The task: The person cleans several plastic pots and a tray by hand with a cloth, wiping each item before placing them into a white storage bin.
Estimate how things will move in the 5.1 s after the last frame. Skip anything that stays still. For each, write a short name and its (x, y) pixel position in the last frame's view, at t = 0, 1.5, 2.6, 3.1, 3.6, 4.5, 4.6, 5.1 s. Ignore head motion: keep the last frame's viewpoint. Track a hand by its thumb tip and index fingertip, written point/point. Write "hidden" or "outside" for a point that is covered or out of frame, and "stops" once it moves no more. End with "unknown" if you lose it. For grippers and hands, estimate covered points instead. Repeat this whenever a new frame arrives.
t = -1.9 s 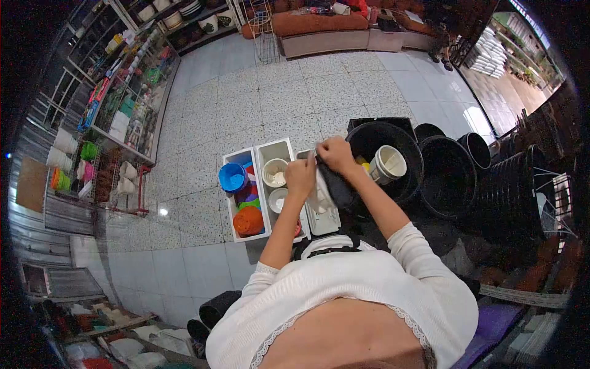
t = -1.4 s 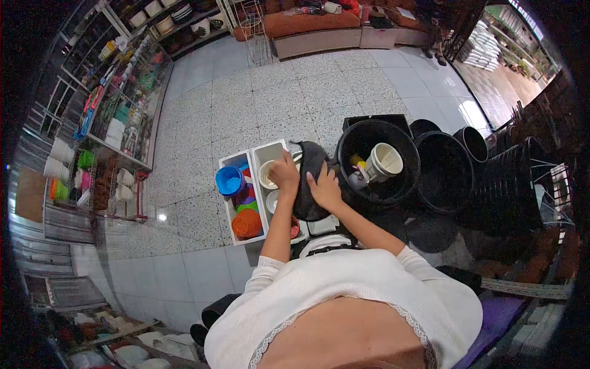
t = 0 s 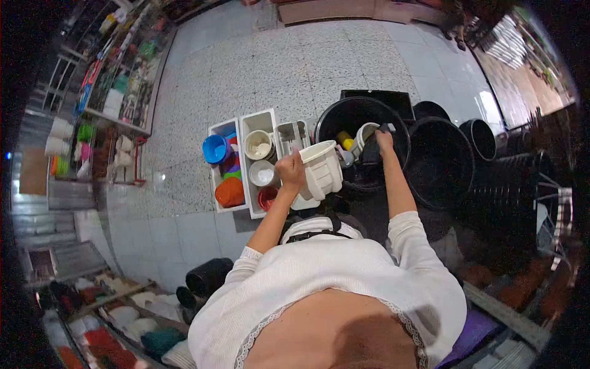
cream ribbed plastic pot: (320, 170) (255, 146) stops
cream ribbed plastic pot: (366, 137) (366, 137) (366, 137) (366, 137) (366, 137) (359, 136) (356, 134) (344, 149)
cream ribbed plastic pot: (356, 149) (356, 149) (356, 149) (356, 149) (356, 149) (355, 162) (355, 163) (355, 170)
dark gray and green cloth: (372, 148) hidden (366, 156) (366, 156) (375, 155) (398, 175) (388, 163) (366, 161)
left hand: (298, 150)/(297, 164) (247, 161)/(240, 151) (246, 194)/(247, 192) (267, 183)/(269, 180) (346, 157)/(347, 148) (370, 151)/(369, 148) (368, 149)/(367, 145) (352, 164)/(353, 160)
right hand: (376, 129)/(378, 131) (256, 144)/(262, 132) (269, 184)/(271, 167) (352, 161)/(355, 154) (384, 167)/(389, 166) (409, 175)/(406, 176) (395, 166)/(397, 166) (362, 158)/(370, 161)

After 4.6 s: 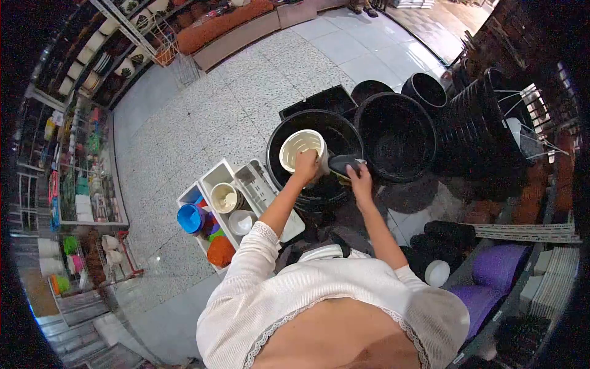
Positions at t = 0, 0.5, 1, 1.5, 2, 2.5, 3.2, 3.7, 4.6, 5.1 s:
cream ribbed plastic pot: (303, 152) (298, 171) (300, 150) (275, 196) (244, 224) (221, 249) (215, 260) (201, 250) (214, 251) (226, 249)
cream ribbed plastic pot: (318, 174) (320, 182) (325, 170) (325, 152) stops
dark gray and green cloth: (343, 166) (323, 172) (344, 181) (304, 182) (241, 215) (207, 239) (196, 259) (211, 223) (214, 238) (252, 215)
left hand: (319, 162)/(316, 158) (309, 184)/(309, 179) (299, 164)/(293, 163) (258, 192)/(258, 197) (206, 218)/(216, 223) (181, 241)/(190, 245) (175, 255)/(185, 260) (158, 266)/(174, 269) (175, 266)/(186, 266) (177, 263)/(194, 261)
right hand: (349, 167)/(352, 165) (317, 173)/(327, 171) (338, 187)/(345, 184) (296, 187)/(298, 181) (228, 202)/(235, 197) (198, 227)/(200, 215) (179, 251)/(185, 246) (198, 238)/(195, 228) (184, 225)/(196, 230) (223, 210)/(218, 214)

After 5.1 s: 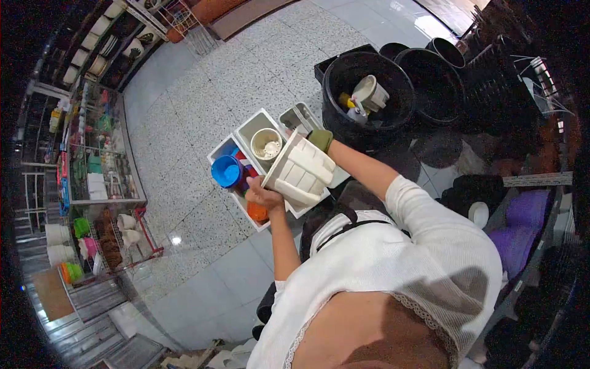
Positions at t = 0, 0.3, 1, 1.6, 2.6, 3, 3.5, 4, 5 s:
cream ribbed plastic pot: (300, 171) (285, 165) (284, 189) (263, 151) (264, 142) stops
cream ribbed plastic pot: (370, 94) (370, 94) (370, 94) (370, 94) (370, 94) (370, 94) (374, 96) (336, 126) (234, 202)
dark gray and green cloth: (319, 140) (317, 158) (346, 114) (321, 111) (333, 99) (358, 107) (412, 88) (337, 101) (234, 200)
left hand: (249, 177)/(267, 179) (245, 172)/(263, 173) (265, 185)/(266, 194) (267, 159)/(254, 152) (283, 141)/(279, 136) (352, 81)/(350, 77) (377, 81)/(374, 86) (326, 106)/(327, 115) (197, 215)/(209, 219)
right hand: (287, 135)/(280, 141) (303, 136)/(305, 132) (316, 115)/(326, 102) (273, 138)/(271, 131) (336, 107)/(343, 95) (369, 110)/(373, 107) (422, 93)/(423, 90) (332, 90)/(329, 84) (229, 200)/(223, 181)

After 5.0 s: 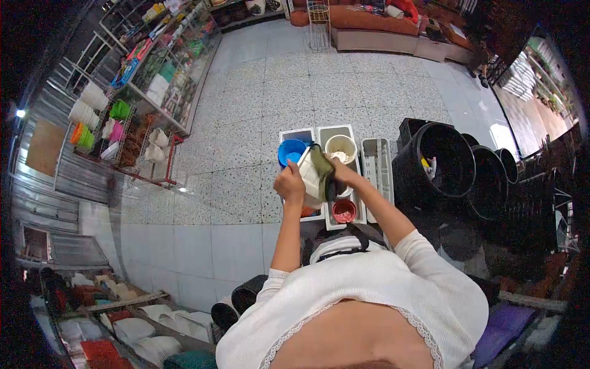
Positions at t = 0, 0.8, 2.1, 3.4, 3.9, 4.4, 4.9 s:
cream ribbed plastic pot: (312, 175) (325, 183) (320, 180) (340, 148) stops
dark gray and green cloth: (324, 172) (342, 181) (401, 201) (364, 204) (362, 203) (339, 175) (305, 165)
left hand: (291, 160)/(291, 172) (302, 165)/(305, 178) (330, 172)/(323, 173) (347, 158)/(346, 160) (342, 159)/(340, 151) (300, 209)/(290, 203) (298, 202)/(292, 196)
right hand: (317, 169)/(319, 153) (337, 164)/(329, 157) (404, 193)/(399, 198) (371, 206)/(374, 206) (367, 206)/(371, 206) (348, 182)/(351, 178) (314, 169)/(319, 168)

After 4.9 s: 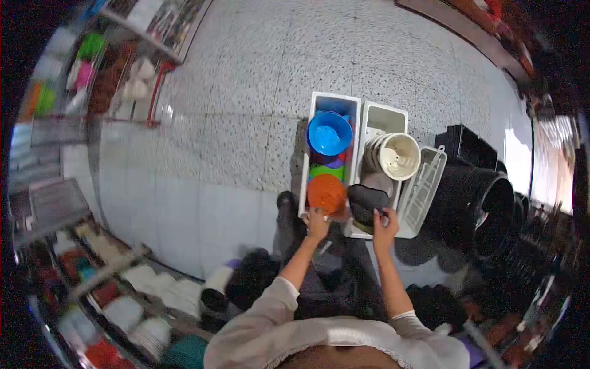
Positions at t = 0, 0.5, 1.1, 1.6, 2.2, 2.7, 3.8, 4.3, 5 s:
dark gray and green cloth: (367, 203) (340, 201) (372, 226) (374, 140) (430, 229) hidden (328, 229) (297, 200) (219, 50)
blue plastic pot: (329, 134) (329, 134) (331, 131) (356, 135) (393, 200) (315, 310) (356, 196) (336, 148) (259, 50)
left hand: (329, 217)/(321, 206) (296, 178)/(299, 171) (337, 150)/(332, 149) (367, 137)/(352, 152) (402, 175)/(379, 194) (327, 312)/(322, 309) (341, 158)/(346, 170) (338, 101)/(347, 126) (279, 5)/(273, 35)
right hand: (377, 210)/(383, 210) (351, 215)/(356, 216) (377, 236)/(379, 235) (379, 148)/(389, 141) (411, 248)/(424, 244) (332, 341)/(342, 325) (331, 239)/(318, 236) (294, 234)/(306, 222) (216, 82)/(236, 82)

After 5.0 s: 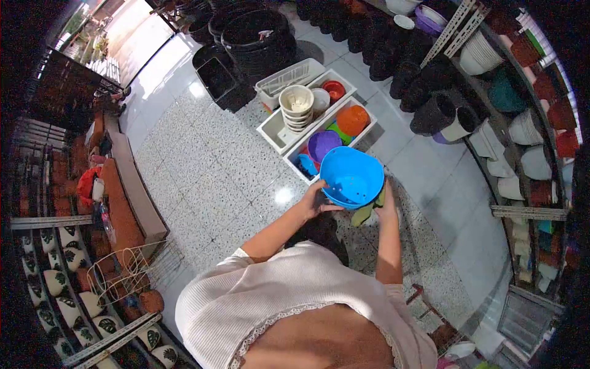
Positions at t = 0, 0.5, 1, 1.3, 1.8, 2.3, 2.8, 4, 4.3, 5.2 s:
dark gray and green cloth: (368, 208) (304, 190) (268, 184) (269, 174) (266, 162) (271, 174) (278, 175) (302, 150) (298, 144) (255, 120)
blue plastic pot: (351, 177) (259, 135) (272, 121) (273, 123) (263, 103) (271, 117) (273, 117) (275, 122) (275, 122) hidden
purple plastic pot: (324, 146) (324, 146) (324, 146) (324, 146) (324, 146) (324, 146) (324, 146) (322, 152) (319, 140) (286, 110)
left hand: (326, 181)/(336, 181) (252, 140)/(249, 139) (265, 129)/(260, 123) (264, 129)/(265, 122) (260, 114)/(261, 103) (261, 132)/(273, 127) (267, 138)/(277, 133) (293, 146)/(296, 144) (285, 128)/(281, 106) (246, 103)/(255, 99)
right hand: (386, 177)/(374, 174) (321, 179)/(315, 176) (284, 177)/(280, 178) (283, 169)/(279, 168) (279, 153)/(275, 156) (284, 163)/(282, 167) (292, 169)/(288, 171) (297, 155)/(303, 142) (297, 153)/(301, 138) (256, 129)/(253, 114)

